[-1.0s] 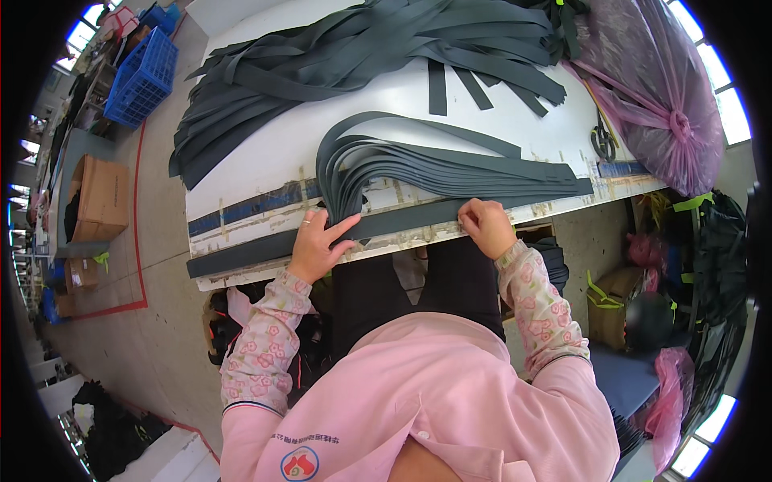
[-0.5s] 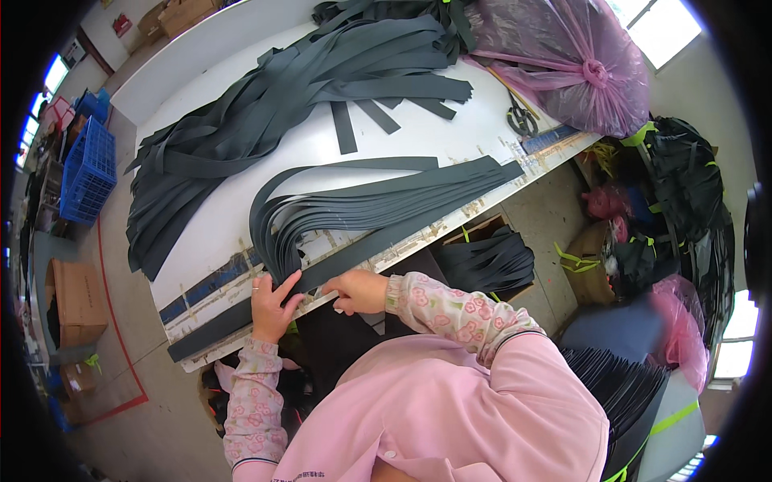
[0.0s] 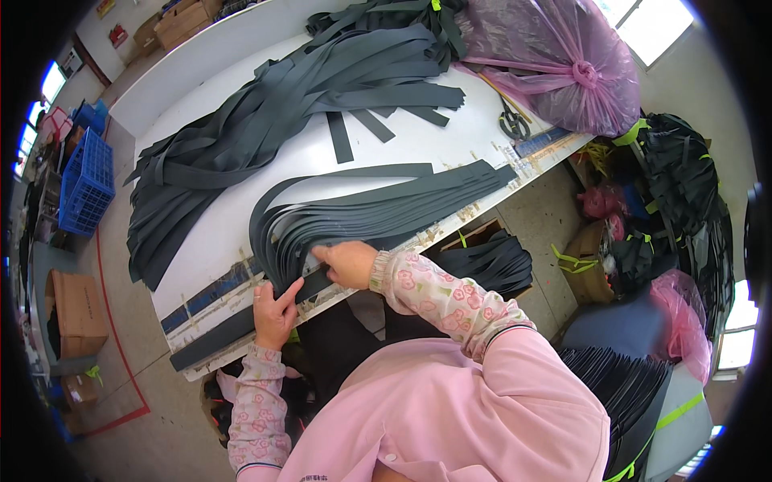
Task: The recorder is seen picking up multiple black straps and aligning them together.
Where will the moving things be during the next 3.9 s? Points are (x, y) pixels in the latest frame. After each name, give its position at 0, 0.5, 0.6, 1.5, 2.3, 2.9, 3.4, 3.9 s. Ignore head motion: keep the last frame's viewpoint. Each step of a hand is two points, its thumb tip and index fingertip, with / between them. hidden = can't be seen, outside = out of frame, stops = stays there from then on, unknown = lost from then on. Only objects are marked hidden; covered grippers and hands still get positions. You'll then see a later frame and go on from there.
bundle of aligned black straps: (341, 217) (323, 216) (323, 219) (322, 218) (331, 218) (332, 219) (339, 215) (525, 141)
left hand: (290, 300)/(299, 281) (301, 298)/(307, 274) (299, 298)/(305, 275) (298, 301)/(306, 277) (304, 306)/(303, 279) (303, 307)/(303, 280) (293, 298)/(297, 275) (574, 70)/(560, 65)
right hand: (332, 279)/(316, 261) (316, 288)/(318, 286) (314, 292)/(316, 290) (386, 241)/(388, 241) (396, 242)/(397, 240) (396, 242)/(397, 240) (363, 279)/(359, 274) (425, 295)/(445, 206)

